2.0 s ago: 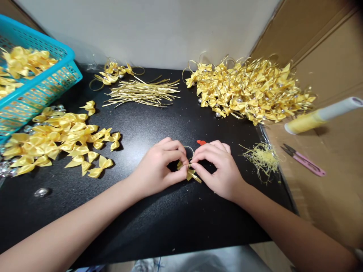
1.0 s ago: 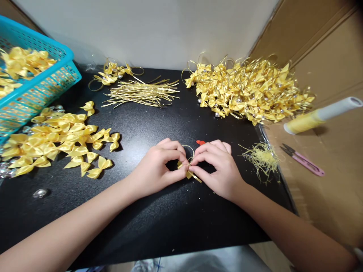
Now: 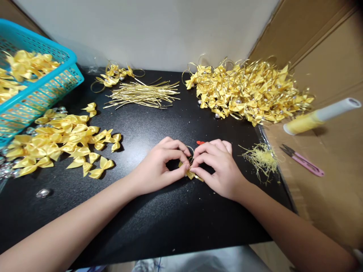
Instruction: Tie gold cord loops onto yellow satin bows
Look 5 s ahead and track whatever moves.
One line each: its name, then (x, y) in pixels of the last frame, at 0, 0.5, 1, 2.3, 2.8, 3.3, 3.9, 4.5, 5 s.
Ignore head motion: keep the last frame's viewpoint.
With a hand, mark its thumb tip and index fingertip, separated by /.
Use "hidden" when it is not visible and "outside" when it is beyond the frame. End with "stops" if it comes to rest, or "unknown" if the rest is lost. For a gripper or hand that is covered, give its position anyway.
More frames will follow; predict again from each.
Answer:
left hand: (189, 164)/(187, 171) (191, 167)/(189, 172) (187, 168)/(184, 172) (189, 171)/(191, 173) (192, 172)/(193, 173) (191, 171)/(190, 174) (189, 169)/(190, 174) (191, 173)/(190, 177) (190, 175)/(188, 179)
right hand: (191, 166)/(194, 170) (191, 165)/(193, 170) (192, 168)/(196, 172) (193, 167)/(197, 170) (193, 165)/(197, 169) (193, 165)/(197, 168) (195, 162)/(198, 166) (196, 160)/(199, 164) (202, 153)/(205, 158)

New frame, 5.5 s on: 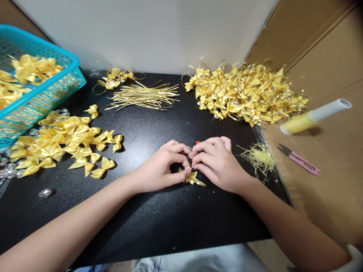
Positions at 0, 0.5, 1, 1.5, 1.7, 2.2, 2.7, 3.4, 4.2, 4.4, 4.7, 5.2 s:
yellow satin bow with gold cord loop: (191, 177) (195, 172) (197, 171) (195, 170) (195, 169) (194, 170) (189, 170) (189, 170) (189, 168) (197, 169) stops
pink thread snips: (299, 159) (299, 159) (299, 159) (296, 159) (296, 159) (238, 153) (216, 166) (216, 169) (215, 169) (223, 163) (274, 147) (279, 139)
left hand: (191, 172)/(188, 177) (192, 170)/(190, 174) (194, 167)/(195, 172) (197, 172)/(198, 168) (197, 172)/(200, 169) (195, 170)/(203, 172) (200, 174)/(196, 174) (198, 174)/(199, 169) (199, 175)/(199, 169) (198, 178)/(198, 162) (239, 179)/(238, 165) (185, 157)/(189, 152)
right hand: (195, 163)/(195, 166) (197, 158)/(196, 161) (195, 158)/(195, 161) (289, 160)/(296, 152) (299, 166)/(299, 162) (245, 154)/(233, 156) (213, 165)/(222, 174) (209, 169)/(220, 178) (208, 167)/(222, 178) (223, 159)/(226, 170) (291, 148)/(263, 154) (287, 143)/(259, 151)

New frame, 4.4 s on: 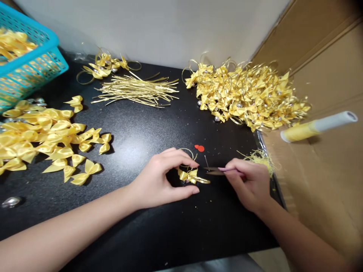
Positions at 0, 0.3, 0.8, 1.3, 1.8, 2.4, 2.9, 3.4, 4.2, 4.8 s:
yellow satin bow with gold cord loop: (189, 176) (189, 176) (189, 176) (189, 176) (189, 176) (198, 170) (218, 183) (219, 193) (199, 201) (191, 204)
pink thread snips: (223, 172) (290, 161) (318, 159) (257, 165) (237, 164) (246, 165) (219, 166) (214, 173) (215, 177) (212, 184)
length of yellow thread: hidden hidden hidden hidden (195, 159) (244, 164) (235, 159) hidden hidden hidden
left hand: (196, 187)/(196, 169) (242, 194)/(240, 177) (182, 163)/(187, 157) (182, 157)/(177, 160) (190, 144)/(183, 148) (232, 139)/(221, 141) (219, 132)/(216, 131) (217, 157)/(220, 159) (216, 178)/(229, 191) (214, 177)/(227, 186)
right hand: (224, 168)/(226, 179) (299, 164)/(266, 165) (296, 158)/(262, 162) (237, 159)/(233, 171) (223, 162)/(223, 168) (201, 172)/(219, 169) (209, 162)/(212, 166) (203, 171)/(212, 174) (206, 175)/(218, 180) (203, 183)/(214, 184)

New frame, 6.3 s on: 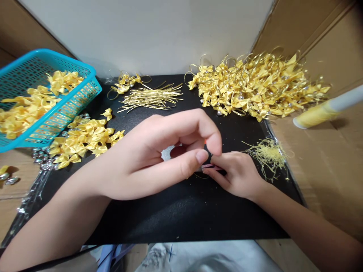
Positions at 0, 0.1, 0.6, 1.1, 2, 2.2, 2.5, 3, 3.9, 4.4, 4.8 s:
yellow satin bow with gold cord loop: hidden (186, 177) (187, 173) (190, 171) (200, 162) (201, 166) (200, 165) (201, 164) (200, 167) (201, 172) (202, 173)
pink thread snips: (211, 167) (211, 167) (226, 139) (227, 139) stops
length of yellow thread: hidden hidden (177, 140) (176, 128) stops
left hand: (205, 154)/(209, 160) (207, 155)/(210, 161) (172, 119)/(173, 119) (186, 179)/(182, 180) (200, 168)/(193, 176) (199, 172)/(191, 179) (201, 172)/(197, 178) (198, 172)/(199, 176) (197, 172)/(202, 167) (198, 170)/(201, 172) (198, 172)/(204, 172)
right hand: (204, 169)/(215, 173) (204, 169)/(215, 173) (223, 144)/(229, 142) (221, 141)/(225, 138) (202, 165)/(209, 170) (205, 167)/(208, 171) (205, 168)/(208, 173) (210, 168)/(211, 173) (205, 173)/(209, 181) (205, 173)/(210, 183) (206, 174)/(214, 186)

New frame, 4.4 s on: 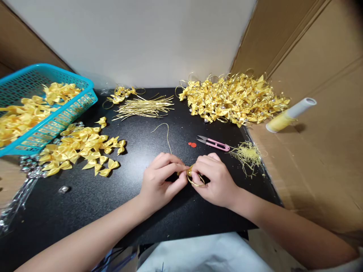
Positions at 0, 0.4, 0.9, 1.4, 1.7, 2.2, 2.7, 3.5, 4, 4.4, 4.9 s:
yellow satin bow with gold cord loop: (189, 172) (190, 173) (190, 164) (188, 161) (186, 163) (189, 167) (190, 168) (186, 178) (187, 176) (189, 173) (189, 172)
left hand: (186, 170)/(189, 172) (186, 171)/(191, 171) (185, 168)/(181, 172) (186, 173)/(183, 170) (183, 170)/(179, 166) (188, 171)/(186, 177) (187, 172)/(183, 178) (187, 177)/(181, 189) (185, 178)/(182, 187) (184, 176)/(178, 183) (185, 176)/(181, 180)
right hand: (193, 172)/(198, 182) (193, 173)/(201, 184) (196, 169)/(201, 173) (192, 174)/(193, 170) (196, 167)/(192, 172) (195, 168)/(195, 168) (193, 169)/(196, 174) (196, 174)/(196, 174) (190, 170)/(191, 177) (190, 175)/(190, 171) (192, 174)/(193, 178)

